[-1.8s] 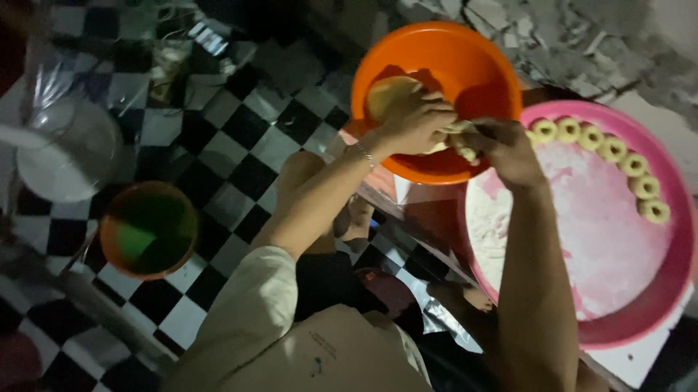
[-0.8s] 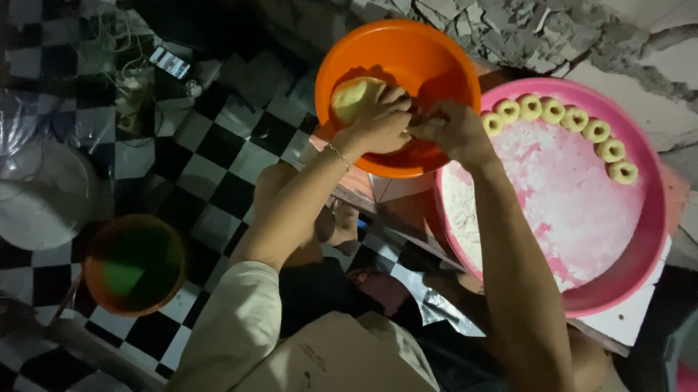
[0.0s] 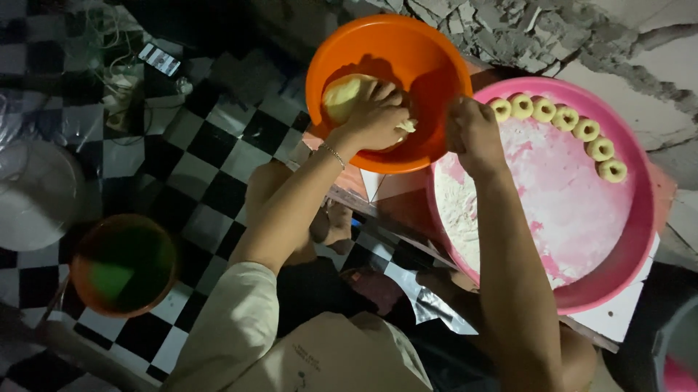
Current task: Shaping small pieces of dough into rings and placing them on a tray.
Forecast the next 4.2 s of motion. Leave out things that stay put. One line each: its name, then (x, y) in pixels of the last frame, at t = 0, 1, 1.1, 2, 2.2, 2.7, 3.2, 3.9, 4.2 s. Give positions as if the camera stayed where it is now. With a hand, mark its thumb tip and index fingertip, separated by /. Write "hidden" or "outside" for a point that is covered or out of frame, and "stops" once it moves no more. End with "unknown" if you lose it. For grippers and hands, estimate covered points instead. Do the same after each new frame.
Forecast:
small piece of yellow dough: hidden (479, 120) hidden hidden hidden (525, 262) (538, 254) (404, 149) (381, 132)
large lump of yellow dough: (352, 100) (354, 101) (357, 100) (371, 113) stops
left hand: (407, 131)/(400, 127) (402, 133)/(395, 130) (409, 133)/(403, 130) (544, 217)/(544, 232) (528, 193)/(526, 232) (522, 199)/(543, 205) (527, 194)/(560, 214) (417, 129)/(406, 121) (388, 115)/(383, 100)
right hand: (456, 105)/(454, 119) (456, 114)/(454, 115) (501, 120)/(498, 125) (563, 218)/(571, 178) (548, 240)/(562, 202) (556, 227)/(575, 219) (606, 257)/(552, 252) (434, 153)/(446, 134) (398, 137)/(409, 138)

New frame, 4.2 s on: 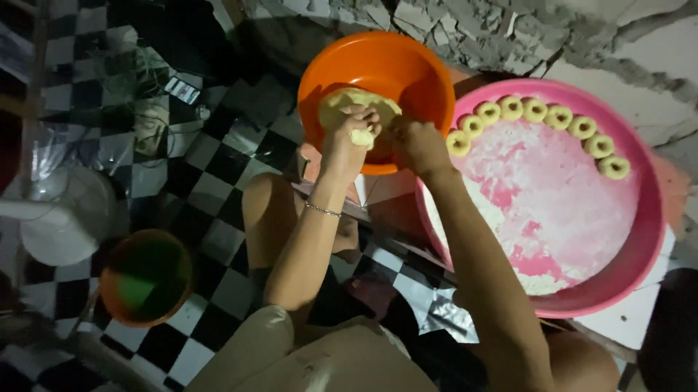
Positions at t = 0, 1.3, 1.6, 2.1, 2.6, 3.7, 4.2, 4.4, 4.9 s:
small piece of yellow dough: (362, 137) (425, 191) (500, 192) (503, 188) (499, 195) hidden (502, 253) (503, 245) (503, 247)
left hand: (367, 120)/(361, 107) (427, 155)/(446, 143) (415, 155)/(430, 130) (399, 133)/(401, 134) (433, 105)/(435, 91) (536, 204)/(541, 213) (490, 189)/(520, 198) (512, 189)/(524, 214) (490, 190)/(525, 200)
right hand: (382, 141)/(393, 142) (412, 204)/(424, 176) (498, 201)/(494, 174) (514, 192)/(500, 171) (518, 193)/(509, 187) (526, 216)/(539, 184) (558, 224)/(533, 224) (543, 215)/(550, 201) (560, 222)/(537, 227)

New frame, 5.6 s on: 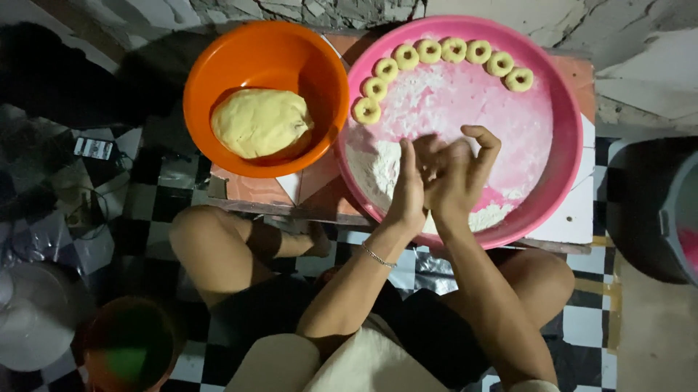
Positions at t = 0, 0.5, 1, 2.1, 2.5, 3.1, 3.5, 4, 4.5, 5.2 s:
left hand: (400, 134)/(437, 139) (386, 139)/(435, 142) (410, 143)/(455, 158) (404, 135)/(448, 135) (395, 136)/(443, 156) (408, 140)/(443, 139) (390, 129)/(443, 132) (410, 137)/(444, 144) (403, 133)/(448, 129) (386, 134)/(439, 137)
right hand: (472, 143)/(462, 136) (473, 190)/(432, 179) (451, 171)/(448, 135) (520, 160)/(455, 157) (474, 186)/(459, 146) (440, 153)/(443, 138) (443, 175)/(428, 197) (452, 152)/(450, 130) (519, 148)/(471, 151) (488, 170)/(437, 185)

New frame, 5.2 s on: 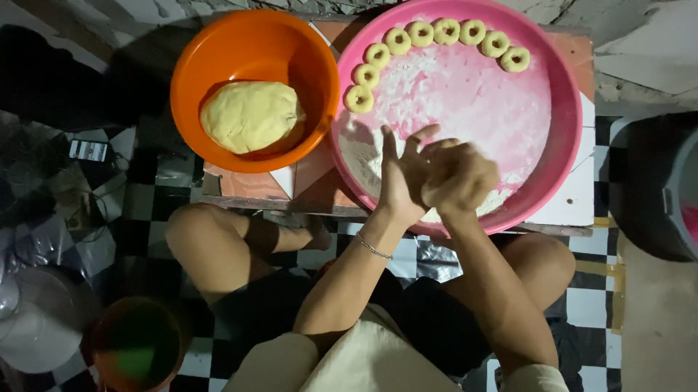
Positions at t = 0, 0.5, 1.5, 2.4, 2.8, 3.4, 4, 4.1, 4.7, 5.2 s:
small piece of yellow dough: (430, 188) (424, 186) hidden hidden hidden hidden hidden hidden (510, 187) (471, 175)
left hand: (378, 125)/(433, 126) (378, 120)/(432, 132) (402, 130)/(457, 126) (402, 116)/(445, 119) (452, 99)/(465, 122) (422, 108)/(459, 133) (423, 117)/(461, 139) (433, 124)/(459, 145) (456, 125)/(451, 83) (468, 124)/(467, 114)
right hand: (483, 158)/(432, 175) (461, 180)/(441, 142) (489, 160)/(464, 178) (519, 151)/(457, 158) (539, 148)/(488, 126) (501, 155)/(461, 151) (461, 155)/(448, 156) (463, 151)/(465, 150) (591, 143)/(540, 140) (545, 128)/(507, 125)

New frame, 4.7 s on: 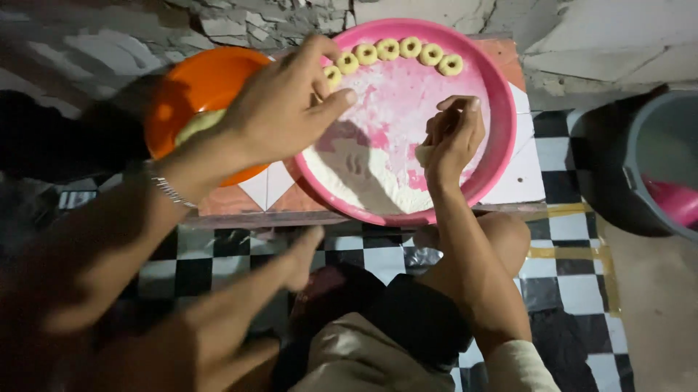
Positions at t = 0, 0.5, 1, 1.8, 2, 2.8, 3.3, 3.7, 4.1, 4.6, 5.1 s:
small piece of yellow dough: (424, 155) (393, 152) (353, 136) hidden hidden hidden hidden hidden (363, 153) (379, 163) (376, 164)
left hand: (345, 93)/(333, 56) (380, 104)/(381, 97) (330, 76)/(363, 90) (339, 97)/(361, 110) (323, 91)/(371, 92) (327, 99)/(375, 106) (336, 105)/(366, 121) (326, 105)/(374, 114) (343, 90)/(383, 99) (343, 95)/(385, 103) (338, 88)/(379, 105)
right hand: (478, 101)/(441, 109) (445, 98)/(418, 102) (378, 84)/(368, 73) (352, 116)/(346, 75) (359, 135)/(342, 131) (363, 147)/(341, 119) (351, 109)/(348, 93) (359, 148)/(349, 149) (375, 97)/(375, 81) (451, 101)/(405, 112) (378, 127)/(347, 127)

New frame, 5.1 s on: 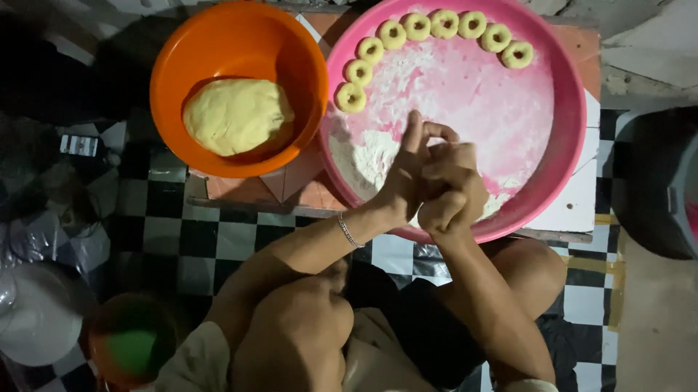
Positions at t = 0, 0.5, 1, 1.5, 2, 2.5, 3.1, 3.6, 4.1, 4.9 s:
small piece of yellow dough: (442, 200) (438, 201) (434, 202) hidden hidden hidden (432, 198) (444, 191) (457, 183) hidden
left hand: (412, 111)/(455, 134) (419, 118)/(464, 131) (425, 124)/(470, 133) (405, 109)/(450, 125) (432, 122)/(476, 141) (421, 115)/(462, 119) (411, 107)/(463, 123) (403, 109)/(449, 147) (467, 95)/(490, 117) (439, 54)/(485, 94)
right hand: (462, 176)/(420, 162) (453, 156)/(441, 110) (530, 165)/(471, 146) (470, 168)/(436, 161) (470, 127)/(470, 119) (511, 158)/(467, 138) (531, 169)/(460, 166) (462, 166)/(440, 135) (571, 150)/(521, 135) (561, 111)/(496, 113)

